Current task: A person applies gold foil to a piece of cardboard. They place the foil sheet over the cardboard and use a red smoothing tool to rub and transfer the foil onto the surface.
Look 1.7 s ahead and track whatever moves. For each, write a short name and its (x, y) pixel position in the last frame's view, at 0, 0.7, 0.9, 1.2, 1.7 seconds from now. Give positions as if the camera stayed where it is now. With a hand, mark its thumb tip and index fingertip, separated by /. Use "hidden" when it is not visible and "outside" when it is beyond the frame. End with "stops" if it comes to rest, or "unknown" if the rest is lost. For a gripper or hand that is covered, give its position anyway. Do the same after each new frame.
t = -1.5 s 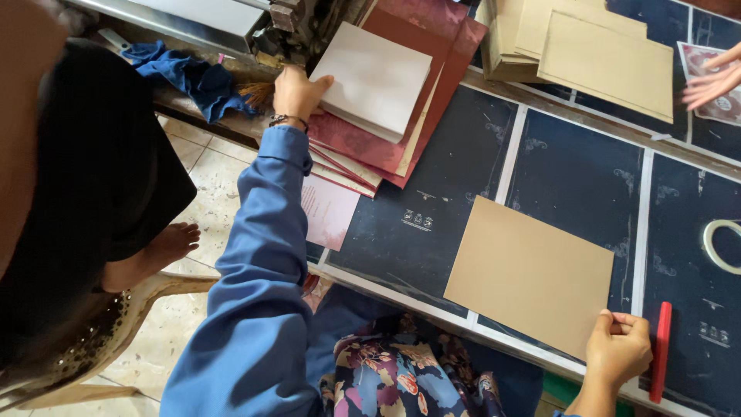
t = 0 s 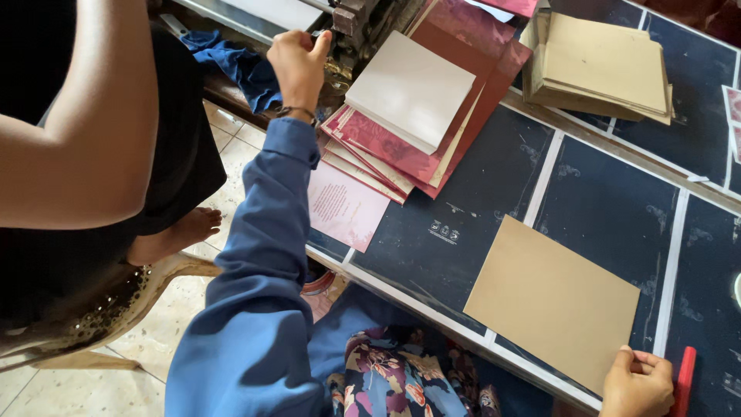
left hand: (333, 32)/(317, 55) (334, 45)/(318, 36) (324, 58)/(305, 45) (253, 66)/(251, 62) (205, 6)/(218, 5)

